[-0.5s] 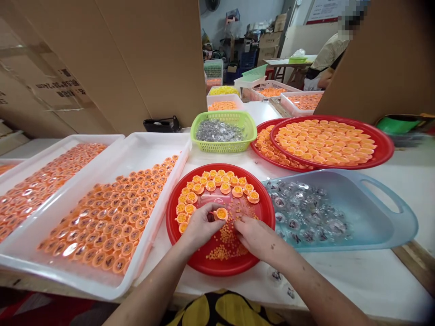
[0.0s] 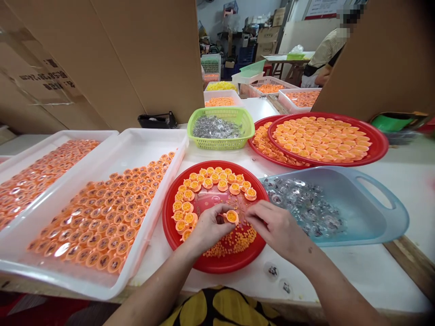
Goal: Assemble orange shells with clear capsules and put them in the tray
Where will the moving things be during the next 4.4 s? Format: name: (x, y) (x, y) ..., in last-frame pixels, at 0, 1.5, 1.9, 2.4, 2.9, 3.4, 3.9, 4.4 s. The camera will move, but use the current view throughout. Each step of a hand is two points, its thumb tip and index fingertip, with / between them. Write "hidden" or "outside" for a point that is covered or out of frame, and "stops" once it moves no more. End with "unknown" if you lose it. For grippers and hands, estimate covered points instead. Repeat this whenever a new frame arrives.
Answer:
orange shell: (232, 216) (236, 221) (242, 229) (246, 233) (249, 232) stops
clear capsule: hidden hidden (281, 252) (248, 232) (251, 232) stops
left hand: (236, 225)/(236, 215) (243, 231)/(239, 217) (248, 238)/(246, 224) (250, 242)/(258, 232) (250, 236)/(254, 224) (249, 233)/(251, 228) (247, 232)/(252, 230) (251, 235)/(255, 234)
right hand: (250, 220)/(245, 223) (277, 279)/(272, 275) (279, 259)/(271, 244) (259, 239)/(241, 225) (253, 237)/(248, 223) (255, 240)/(249, 231) (258, 239)/(247, 231) (258, 237)/(247, 232)

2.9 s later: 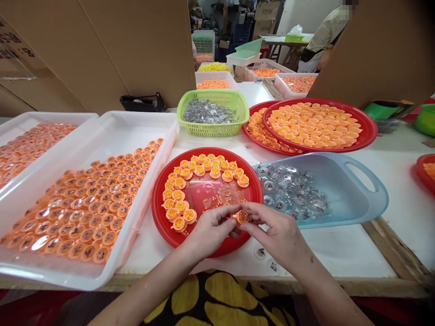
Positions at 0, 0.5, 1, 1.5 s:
left hand: (242, 221)/(246, 209) (241, 218)/(242, 213) (238, 217)/(243, 215) (242, 220)/(246, 219)
right hand: (245, 222)/(240, 208) (246, 224)/(241, 216) stops

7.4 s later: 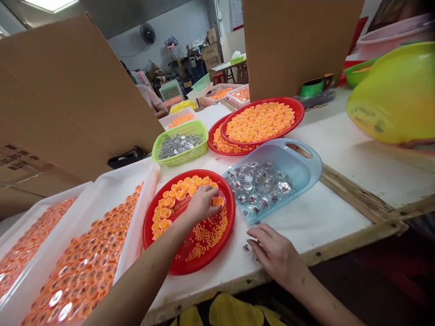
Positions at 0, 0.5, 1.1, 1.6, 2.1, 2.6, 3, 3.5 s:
orange shell: (217, 201) (201, 209) (196, 201) (205, 215) (191, 217) stops
clear capsule: (246, 248) (243, 241) (240, 233) (221, 212) (191, 215) stops
left hand: (218, 206)/(218, 201) (204, 213)/(203, 206) (202, 206)/(197, 201) (211, 220)/(210, 211) (194, 221)/(200, 211) (189, 214)/(196, 213) (190, 214)/(196, 209) (192, 218)/(198, 208)
right hand: (254, 241)/(247, 238) (249, 249)/(246, 249) (243, 236)/(237, 235) (224, 217)/(217, 210) (200, 216)/(189, 213) (196, 218)/(190, 214) (199, 217)/(192, 211) (199, 217)/(187, 213)

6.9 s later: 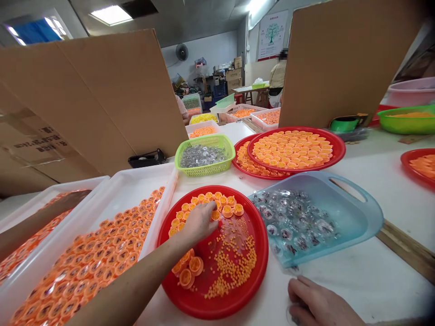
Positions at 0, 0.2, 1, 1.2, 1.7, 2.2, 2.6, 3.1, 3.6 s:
orange shell: (215, 215) (218, 216) (225, 226) (242, 232) (240, 239) (240, 243) (239, 246) stops
clear capsule: hidden hidden (280, 265) (265, 237) (241, 239) (239, 241) (237, 245) (237, 247) (234, 247)
left hand: (216, 220)/(217, 214) (217, 223)/(219, 215) (234, 233)/(229, 222) (256, 240)/(249, 226) (239, 234)/(240, 233) (236, 243)/(237, 232) (238, 247)/(239, 234) (241, 254)/(240, 241) (240, 250)/(240, 239)
right hand: (297, 304)/(290, 305) (295, 303)/(291, 310) (283, 267)/(281, 272) (271, 242)/(268, 242) (251, 247)/(244, 241) (247, 249)/(241, 238) (245, 251)/(240, 240) (248, 253)/(243, 242) (247, 251)/(238, 243)

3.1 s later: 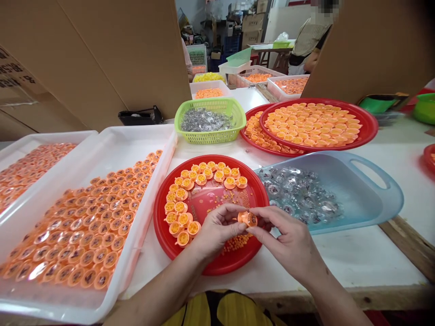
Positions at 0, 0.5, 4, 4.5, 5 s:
left hand: (247, 225)/(246, 212) (246, 221)/(245, 210) (146, 151)/(143, 149) (196, 181)/(196, 172) (204, 186)/(203, 180)

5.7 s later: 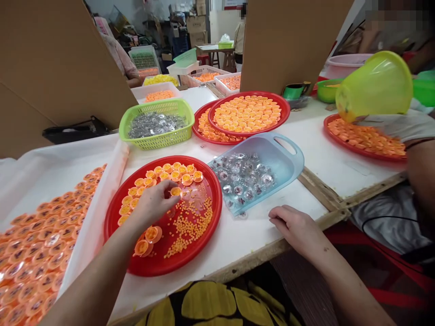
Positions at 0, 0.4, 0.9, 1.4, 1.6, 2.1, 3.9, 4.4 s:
orange shell: (175, 192) (185, 204) (183, 207) (186, 210) (189, 214) (188, 215) (69, 185) hidden
clear capsule: hidden hidden (248, 228) (230, 220) (202, 210) (190, 213) (68, 184) hidden
left hand: (177, 196)/(176, 189) (191, 207)/(188, 200) (188, 212)/(187, 203) (191, 217)/(190, 205) (195, 221)/(190, 211) (191, 221)/(198, 211) (83, 188)/(86, 186) (72, 184)/(71, 186)
right hand: (273, 218)/(270, 221) (243, 221)/(244, 219) (250, 228)/(245, 227) (228, 224)/(228, 218) (202, 217)/(200, 209) (192, 215)/(183, 210) unknown

